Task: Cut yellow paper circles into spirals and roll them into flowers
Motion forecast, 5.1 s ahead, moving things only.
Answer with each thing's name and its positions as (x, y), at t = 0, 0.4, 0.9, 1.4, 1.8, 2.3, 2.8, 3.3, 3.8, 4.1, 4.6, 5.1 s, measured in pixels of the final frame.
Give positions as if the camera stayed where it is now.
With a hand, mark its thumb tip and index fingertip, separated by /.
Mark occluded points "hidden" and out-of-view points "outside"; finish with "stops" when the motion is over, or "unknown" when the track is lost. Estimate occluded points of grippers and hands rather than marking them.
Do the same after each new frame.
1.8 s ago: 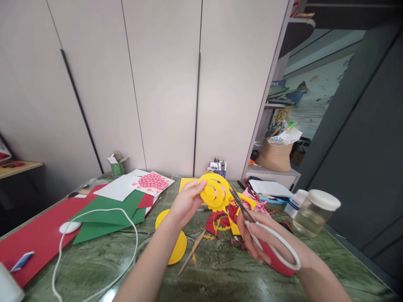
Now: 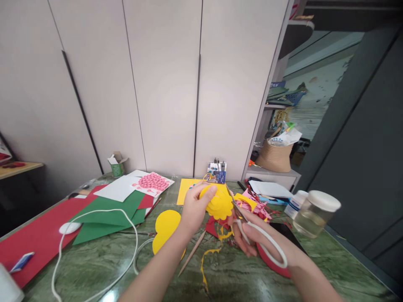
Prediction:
yellow paper spiral: (219, 202) (218, 203) (225, 203) (225, 203) (222, 205) (213, 212) (205, 224) (205, 228) (200, 237) (200, 241) (200, 241) (206, 220)
scissors with red and white handles: (253, 231) (253, 231) (252, 228) (253, 228) (254, 230) (256, 235) (257, 243) (254, 245) (257, 254) (256, 255) (256, 255) (250, 238)
left hand: (216, 186)/(215, 200) (216, 186)/(219, 197) (219, 188)/(224, 200) (220, 188)/(223, 201) (218, 188)/(220, 203) (214, 193)/(208, 209) (212, 205)/(201, 218) (215, 210)/(200, 221) (213, 221)/(202, 232) (212, 225)/(203, 236) (212, 225)/(202, 236) (214, 204)/(202, 217)
right hand: (242, 224)/(232, 229) (241, 223)/(232, 235) (238, 217)/(239, 234) (238, 218)/(241, 233) (238, 221)/(240, 236) (242, 236)/(249, 246) (242, 253)/(256, 256) (242, 257)/(253, 260) (242, 270)/(253, 270) (244, 275)/(252, 274) (242, 273)/(250, 270) (241, 244)/(237, 252)

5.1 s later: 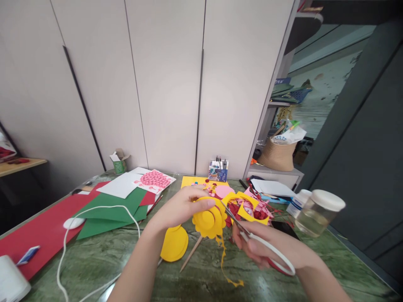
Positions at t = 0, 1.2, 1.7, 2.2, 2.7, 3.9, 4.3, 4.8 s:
yellow paper spiral: (209, 218) (227, 210) (226, 210) (219, 216) (210, 225) (206, 229) (202, 237) (199, 243)
scissors with red and white handles: (254, 237) (256, 233) (256, 233) (256, 236) hidden (255, 245) (255, 253) (254, 257)
left hand: (217, 202)/(205, 215) (226, 192)/(222, 206) (224, 192)/(222, 207) (222, 196)/(217, 214) (221, 208)/(203, 220) (217, 208)/(201, 219) (217, 218)/(197, 226) (214, 229)/(205, 237)
right hand: (245, 243)/(240, 250) (246, 225)/(244, 242) (246, 227)/(244, 244) (248, 236)/(245, 248) unknown

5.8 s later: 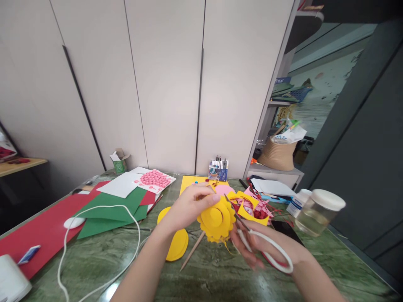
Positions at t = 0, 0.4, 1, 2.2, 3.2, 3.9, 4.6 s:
yellow paper spiral: (216, 218) (226, 210) (225, 211) (211, 219) (206, 232) (198, 248) (198, 253)
scissors with red and white handles: (255, 236) (256, 234) (254, 233) (254, 236) (253, 245) (254, 257) (254, 260)
left hand: (221, 196)/(207, 209) (223, 189)/(221, 204) (223, 188)/(219, 204) (219, 198)/(203, 210) (216, 209)/(203, 220) (215, 233)/(207, 239) (215, 239)/(202, 241)
right hand: (253, 237)/(239, 249) (252, 230)/(239, 243) (246, 225)/(242, 241) (245, 240)/(248, 249) (240, 257)/(248, 260) (245, 285)/(258, 277) (247, 288)/(255, 278)

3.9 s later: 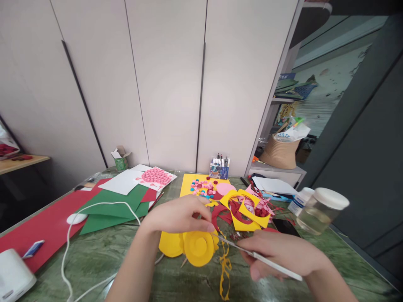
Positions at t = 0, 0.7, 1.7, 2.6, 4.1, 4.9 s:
yellow paper spiral: (200, 246) (199, 250) (203, 222) (213, 208) (226, 208) (227, 206)
scissors with red and white handles: (256, 255) (256, 258) (253, 244) (256, 234) (260, 233) (258, 231)
left hand: (216, 231)/(209, 236) (217, 237)/(203, 239) (219, 207)/(204, 217) (220, 187)/(209, 201) (229, 185)/(229, 195) (222, 184)/(220, 199)
right hand: (247, 283)/(260, 275) (249, 286)/(256, 275) (242, 260)/(253, 259) (246, 233)/(235, 241) (251, 226)/(241, 239) (244, 224)/(245, 238)

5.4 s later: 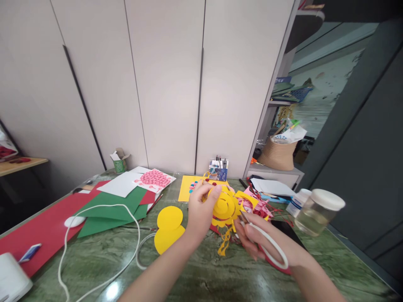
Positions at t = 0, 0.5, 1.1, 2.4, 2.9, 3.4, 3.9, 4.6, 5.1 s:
yellow paper spiral: (224, 207) (224, 207) (222, 205) (204, 213) (206, 215) (204, 222) (201, 228) (200, 230) (217, 211)
scissors with red and white handles: (256, 233) (254, 233) (255, 233) (250, 235) (251, 236) (250, 240) (253, 247) (254, 250) (256, 236)
left hand: (220, 186)/(217, 201) (218, 186)/(216, 201) (220, 185)/(216, 201) (214, 194)/(199, 206) (218, 198)/(202, 207) (217, 202)/(199, 208) (218, 214)/(201, 220) (218, 216)/(200, 221) (222, 191)/(210, 204)
right hand: (244, 225)/(246, 241) (237, 226)/(241, 238) (241, 225)/(244, 239) (238, 242)/(247, 250) (236, 240)/(243, 249) (240, 247)/(248, 254) (242, 265)/(247, 260) (243, 268)/(253, 265) (250, 236)/(241, 247)

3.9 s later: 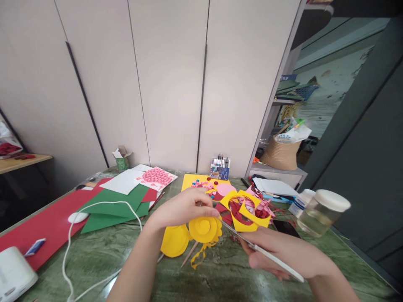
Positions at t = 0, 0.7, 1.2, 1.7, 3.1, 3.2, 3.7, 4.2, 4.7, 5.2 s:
yellow paper spiral: (204, 226) (203, 229) (220, 210) (224, 209) (210, 220) (208, 223) (208, 222) (206, 227) (201, 243) (200, 247)
scissors with red and white handles: (257, 247) (258, 250) (260, 236) (261, 234) (257, 239) (256, 241) (257, 241) (255, 244) (257, 258) (257, 262)
left hand: (221, 213)/(203, 219) (222, 215)/(203, 220) (226, 190)/(213, 203) (226, 188)/(217, 203) (224, 202)/(203, 208) (223, 205)/(202, 210) (219, 204)/(203, 214) (218, 212)/(205, 222) (216, 235)/(209, 241) (217, 241)/(208, 244)
right hand: (245, 265)/(250, 260) (246, 268)/(257, 265) (255, 236)/(245, 247) (252, 230)/(248, 243) (244, 245)/(251, 252) (244, 250)/(253, 254) (241, 249)/(248, 256) (244, 255)/(250, 260) (247, 283)/(259, 282) (248, 287)/(258, 285)

